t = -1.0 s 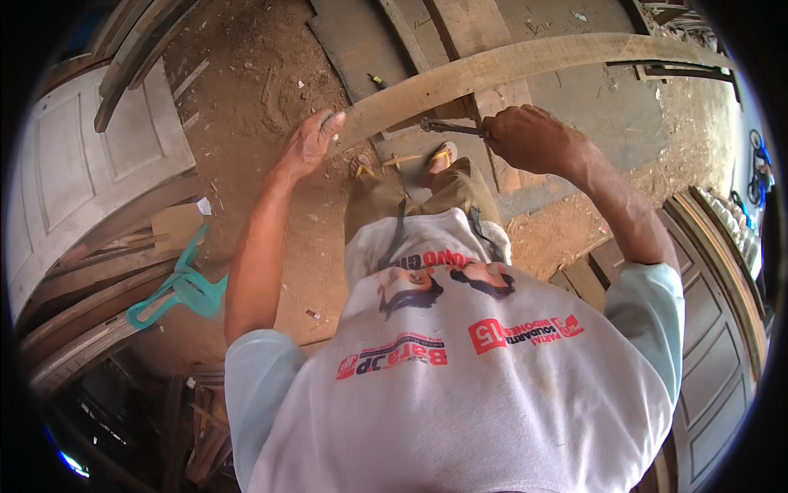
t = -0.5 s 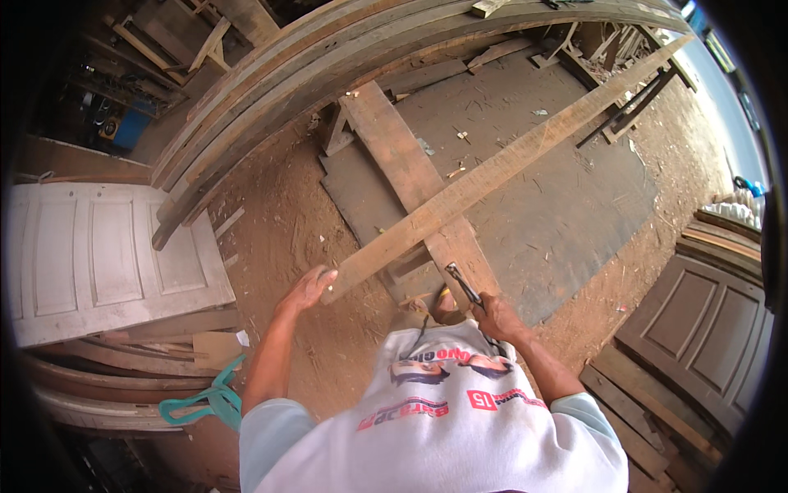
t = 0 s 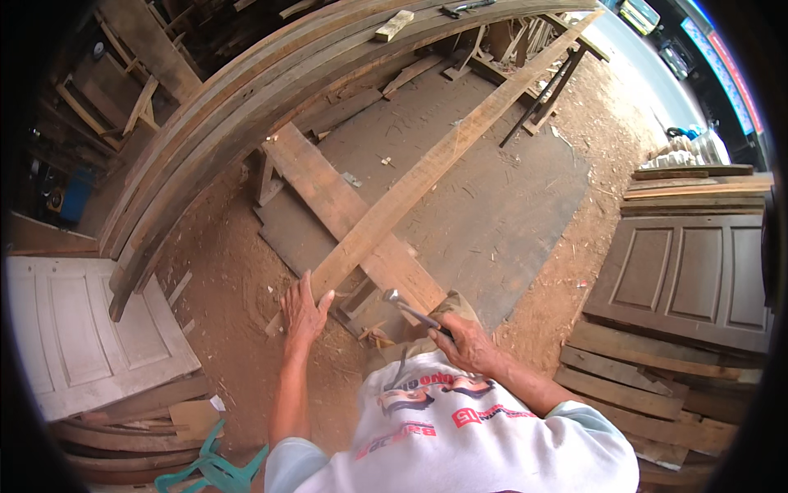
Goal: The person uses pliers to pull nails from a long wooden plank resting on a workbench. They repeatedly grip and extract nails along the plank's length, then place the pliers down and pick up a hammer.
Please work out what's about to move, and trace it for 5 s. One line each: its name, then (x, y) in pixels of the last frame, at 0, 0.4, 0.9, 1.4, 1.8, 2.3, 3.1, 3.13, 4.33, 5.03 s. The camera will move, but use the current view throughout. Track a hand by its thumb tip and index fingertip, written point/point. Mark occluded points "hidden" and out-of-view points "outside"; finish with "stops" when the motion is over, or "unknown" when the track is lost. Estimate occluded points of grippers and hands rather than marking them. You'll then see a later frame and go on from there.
long wooden plank: (446, 152) (446, 152) (446, 152) (446, 152) (446, 152) (524, 94) (486, 113) (484, 114) (515, 91) (515, 91)
black-handled pincer pliers: (419, 316) (447, 300) (531, 188) (528, 102) (549, 109) (564, 88) (532, 81) (531, 81) (497, 9) outside
small pale wood block: (394, 26) (394, 26) (394, 26) (394, 26) (394, 26) (394, 26) (394, 26) (394, 26) (394, 26) (413, 2)
left hand: (330, 293)/(305, 273) (364, 229)/(339, 209) (408, 182)/(390, 178) (406, 144)/(394, 157) (513, 83)/(492, 76) (530, 98)/(511, 85) (444, 137)/(424, 128) (445, 132)/(424, 125) (414, 40)/(398, 26) (411, 14)/(399, 1)
right hand: (431, 335)/(433, 325) (461, 312)/(465, 308) (531, 208)/(531, 211) (529, 117)/(525, 128) (546, 119)/(542, 130) (561, 97)/(559, 107) (532, 90)/(539, 103) (533, 90)/(540, 103) (503, 26)/(506, 26) outside

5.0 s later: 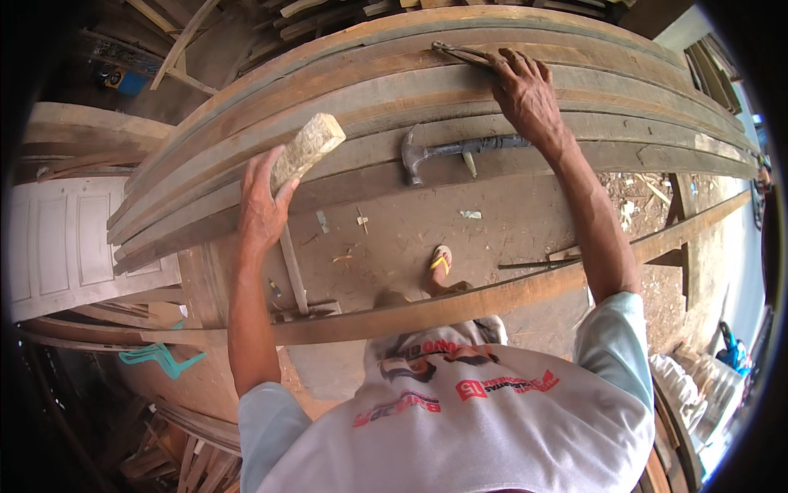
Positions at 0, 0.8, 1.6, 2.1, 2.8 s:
long wooden plank: (462, 307) (462, 307) (462, 307) (365, 313) (450, 305)
claw hammer: (468, 145) (482, 150) (427, 61) stops
small pale wood block: (302, 152) (313, 95) (320, 93) (293, 108) (293, 108)
left hand: (293, 178)/(281, 145) (307, 116)/(297, 90) (309, 109)/(309, 86) (439, 300)/(428, 259) (371, 345)/(377, 311)
right hand: (494, 82)/(490, 57) (472, 154)/(477, 139) (434, 141)/(428, 117) (509, 298)/(520, 259) (445, 326)/(454, 291)

